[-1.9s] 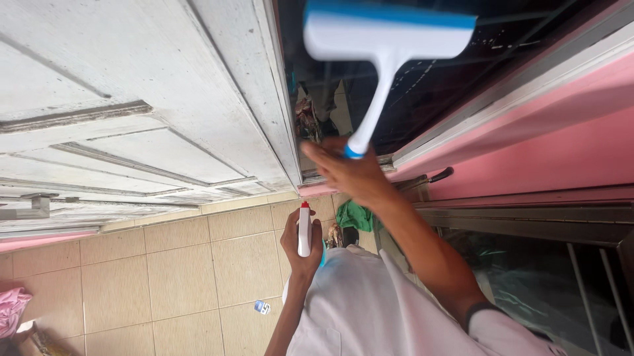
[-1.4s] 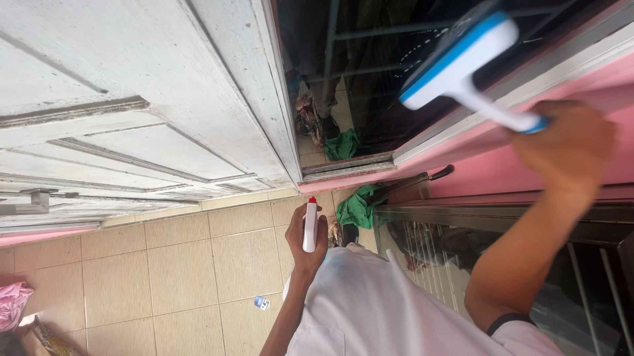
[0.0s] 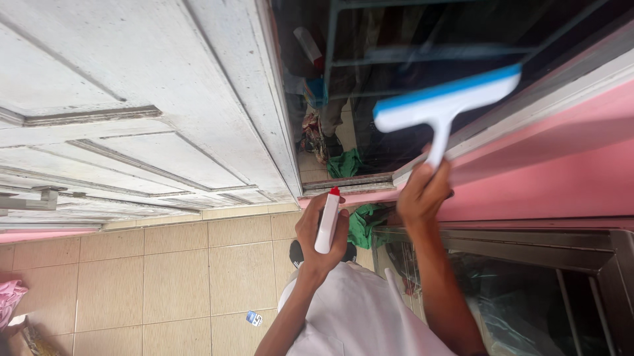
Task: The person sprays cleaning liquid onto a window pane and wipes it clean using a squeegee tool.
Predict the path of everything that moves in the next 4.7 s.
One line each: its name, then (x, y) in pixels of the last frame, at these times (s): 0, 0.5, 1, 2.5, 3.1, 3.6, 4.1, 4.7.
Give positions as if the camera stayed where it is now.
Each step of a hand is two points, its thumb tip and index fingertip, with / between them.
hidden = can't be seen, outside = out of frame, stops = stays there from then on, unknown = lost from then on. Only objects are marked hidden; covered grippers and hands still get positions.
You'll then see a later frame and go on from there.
white and blue squeegee: (444, 119) (415, 119) (453, 117) (476, 106) (406, 150) (381, 153) (409, 159) (403, 148)
spray bottle of blue cleaner: (327, 227) (327, 222) (339, 210) (275, 155) (279, 158) (280, 162) (283, 162) (276, 163)
left hand: (343, 211)/(336, 196) (341, 206)/(334, 190) (352, 196)/(344, 177) (286, 146)/(285, 120) (296, 143)/(294, 122) (300, 149)/(297, 126) (302, 150)/(300, 128) (296, 150)/(294, 129)
right hand: (428, 164)/(428, 149) (410, 163)/(426, 137) (434, 168)/(455, 146) (443, 159)/(473, 137) (393, 193)/(409, 174) (410, 183)/(403, 165) (391, 185)/(391, 173) (397, 199)/(388, 204)

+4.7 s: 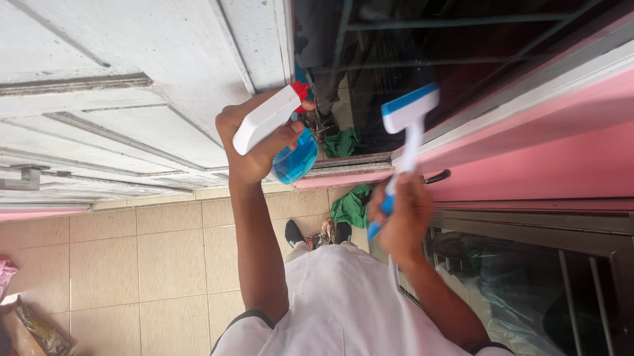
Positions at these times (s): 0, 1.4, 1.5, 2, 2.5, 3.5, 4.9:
white and blue squeegee: (414, 124) (444, 127) (472, 116) (426, 148) (359, 135) (377, 148) (391, 138)
right hand: (405, 178)/(395, 183) (445, 160)/(454, 144) (460, 153)/(473, 137) (409, 180)/(413, 169) (374, 159)/(362, 153) (378, 175)/(385, 154) (391, 147)/(378, 163)

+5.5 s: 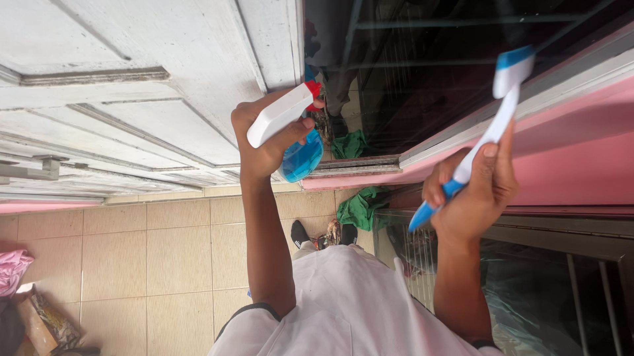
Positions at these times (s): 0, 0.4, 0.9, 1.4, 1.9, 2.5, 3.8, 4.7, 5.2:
white and blue squeegee: (512, 91) (427, 96) (460, 44) (418, 70) (391, 119) (425, 107) (429, 43) (371, 102) (395, 91)
spray bottle of blue cleaner: (289, 133) (286, 138) (279, 140) (273, 156) (278, 162) (277, 171) (294, 181) (291, 183) (303, 185)
left hand: (310, 122)/(310, 98) (309, 127)/(310, 105) (295, 128)/(295, 103) (288, 143)/(285, 118) (289, 156)/(293, 126) (292, 162)/(291, 136) (312, 166)/(306, 141) (308, 172)/(305, 148) (324, 175)/(321, 151)
right hand: (497, 149)/(512, 111) (415, 133)/(436, 111) (440, 95)/(468, 67) (406, 113)/(422, 90) (388, 148)/(400, 130) (415, 141)/(436, 119) (411, 97)/(437, 70) (369, 137)/(383, 111) (386, 122)/(405, 96)

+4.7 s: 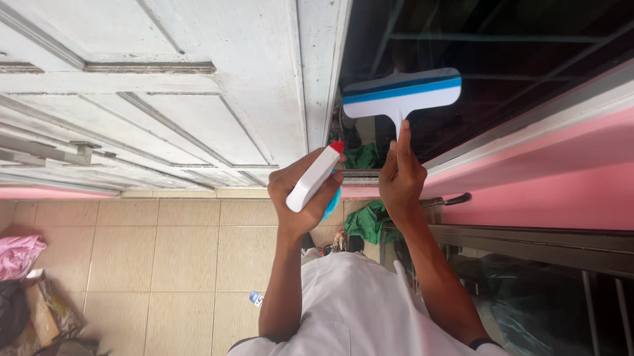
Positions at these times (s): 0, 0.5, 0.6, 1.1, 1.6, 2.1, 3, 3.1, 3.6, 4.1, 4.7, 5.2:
white and blue squeegee: (398, 113) (423, 103) (426, 106) (458, 75) (467, 90) (515, 52) (452, 101) (457, 104) (488, 97) (528, 119) (595, 10) outside
spray bottle of blue cleaner: (317, 185) (329, 187) (331, 186) (339, 191) (335, 192) (347, 187) (342, 177) (338, 179) (391, 95) (447, 82) (318, 129) (318, 129)
left hand: (335, 175)/(334, 152) (349, 179)/(349, 156) (351, 178)/(348, 155) (359, 183)/(358, 162) (355, 182)/(355, 159) (368, 180)/(367, 156) (361, 167)/(360, 143) (356, 170)/(358, 144) (429, 84)/(423, 39) (493, 71)/(510, 24) (335, 114)/(337, 86) (339, 115)/(339, 88)
right hand: (393, 146)/(410, 122) (412, 133)/(433, 109) (416, 141)/(437, 117) (438, 120)/(467, 93) (452, 132)/(474, 103) (485, 104)/(524, 69) (438, 131)/(462, 107) (443, 135)/(466, 110) (465, 130)/(494, 107) (504, 155)/(533, 130) (536, 71)/(602, 37) (522, 60)/(580, 25)

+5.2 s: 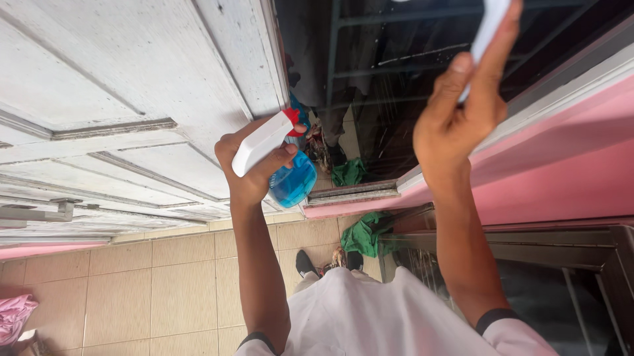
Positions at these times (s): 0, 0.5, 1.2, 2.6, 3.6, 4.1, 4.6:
white and blue squeegee: (495, 10) (510, 80) (353, 133) (357, 154) (358, 157) (587, 117) (597, 129)
left hand: (293, 145)/(291, 121) (295, 151)/(291, 125) (300, 150)/(299, 125) (298, 152)/(302, 129) (298, 151)/(295, 129) (301, 154)/(298, 129) (292, 152)/(292, 123)
right hand: (450, 79)/(489, 46) (497, 108)/(516, 84) (336, 168)/(351, 140) (355, 177)/(355, 161) (365, 170)/(365, 157) (543, 98)/(534, 99) (595, 89)/(575, 84)

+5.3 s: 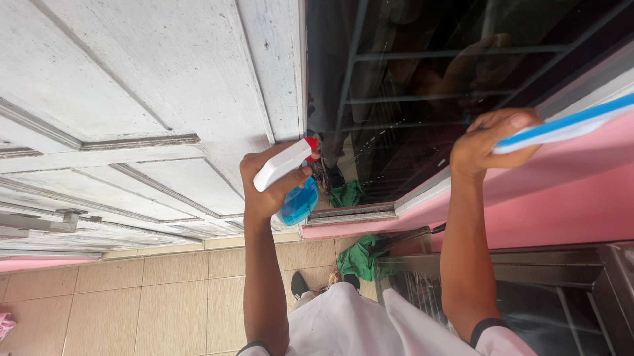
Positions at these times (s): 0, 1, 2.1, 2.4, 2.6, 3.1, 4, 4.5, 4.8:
white and blue squeegee: (560, 133) (413, 114) (406, 148) (523, 128) (611, 82) (433, 143) (411, 36) (517, 115) (372, 120)
spray bottle of blue cleaner: (290, 181) (285, 194) (274, 212) (298, 212) (305, 211) (305, 209) (290, 216) (289, 218) (268, 224)
left hand: (307, 170)/(309, 148) (301, 185)/(298, 161) (285, 208)/(285, 181) (309, 206)/(311, 181) (318, 204)/(318, 180) (317, 201)/(317, 176) (299, 205)/(294, 179) (298, 208)/(294, 181) (276, 213)/(268, 187)
right hand: (525, 114)/(510, 117) (466, 149)/(474, 116) (428, 188)/(439, 184) (525, 179)/(509, 179) (567, 142)/(597, 109) (418, 182)/(439, 169) (428, 112)/(439, 75) (460, 157)/(494, 140) (365, 167)/(379, 142)

